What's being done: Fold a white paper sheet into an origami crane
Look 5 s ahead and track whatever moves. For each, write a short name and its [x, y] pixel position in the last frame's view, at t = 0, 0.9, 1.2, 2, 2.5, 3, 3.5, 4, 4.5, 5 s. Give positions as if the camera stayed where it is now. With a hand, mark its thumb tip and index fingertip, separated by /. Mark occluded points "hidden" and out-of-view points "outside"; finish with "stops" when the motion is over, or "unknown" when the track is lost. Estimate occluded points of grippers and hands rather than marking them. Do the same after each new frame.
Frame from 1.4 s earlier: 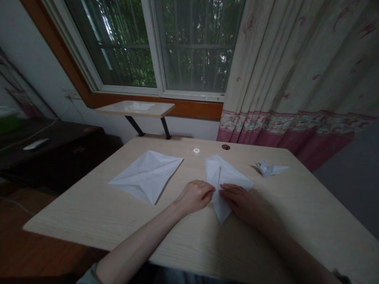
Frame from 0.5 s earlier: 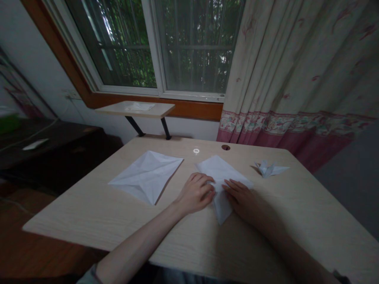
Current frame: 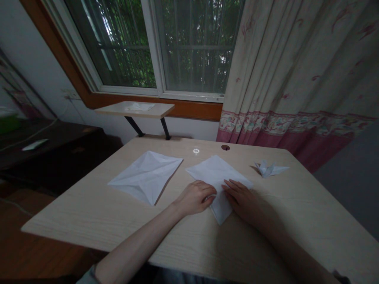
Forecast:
white paper sheet: [218, 181] [216, 179] [216, 179] [216, 177] [217, 173] [217, 173] [218, 175] [216, 176] stops
left hand: [214, 197]/[217, 196] [217, 196]/[212, 185] [219, 207]/[213, 185] [215, 196]/[214, 196] [210, 186]/[207, 188] [211, 185]/[209, 187] [215, 191]/[213, 190] [211, 193]/[213, 182] [208, 193]/[213, 179] [208, 193]/[212, 182]
right hand: [230, 195]/[222, 188] [230, 194]/[219, 189] [229, 196]/[219, 190] [225, 202]/[219, 195] [232, 189]/[229, 182] [234, 182]/[237, 174] [234, 183]/[242, 171] [231, 188]/[228, 180] [228, 192]/[218, 186] [226, 198]/[217, 192]

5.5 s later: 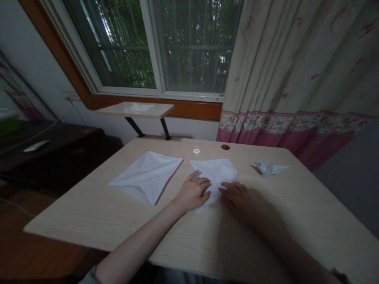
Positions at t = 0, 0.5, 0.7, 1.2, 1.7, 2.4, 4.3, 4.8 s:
left hand: [210, 192]/[213, 187] [210, 191]/[215, 188] [209, 190]/[215, 186] [211, 198]/[220, 193] stops
right hand: [228, 196]/[218, 191] [228, 193]/[220, 189] [229, 193]/[220, 189] [229, 192]/[220, 187] [234, 190]/[227, 188] [231, 189]/[231, 193] unknown

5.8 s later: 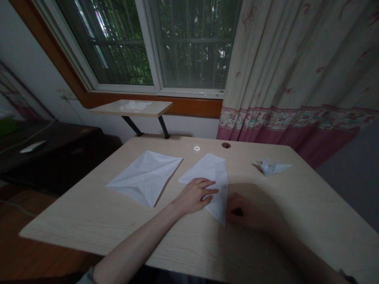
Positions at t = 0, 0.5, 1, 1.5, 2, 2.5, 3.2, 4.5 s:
white paper sheet: [212, 180] [212, 180] [212, 180] [212, 180] [213, 179] [213, 179] [213, 178] [212, 171]
left hand: [212, 197]/[219, 193] [212, 197]/[220, 193] [212, 196]/[220, 192] [212, 197]/[219, 192] [212, 194]/[219, 193] [211, 195]/[218, 195] [219, 207]/[217, 203] [214, 195]/[214, 187]
right hand: [224, 218]/[230, 224] [236, 184]/[230, 188] [233, 186]/[229, 189] [232, 187]/[228, 191] [243, 181]/[238, 189] [242, 183]/[238, 189] [235, 188]/[231, 185] [234, 186]/[230, 187]

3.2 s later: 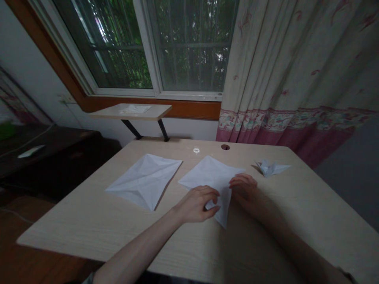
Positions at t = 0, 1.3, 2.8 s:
white paper sheet: [213, 181] [212, 173] [212, 173]
left hand: [219, 210]/[218, 206] [214, 197]/[214, 190] [217, 207]/[231, 199]

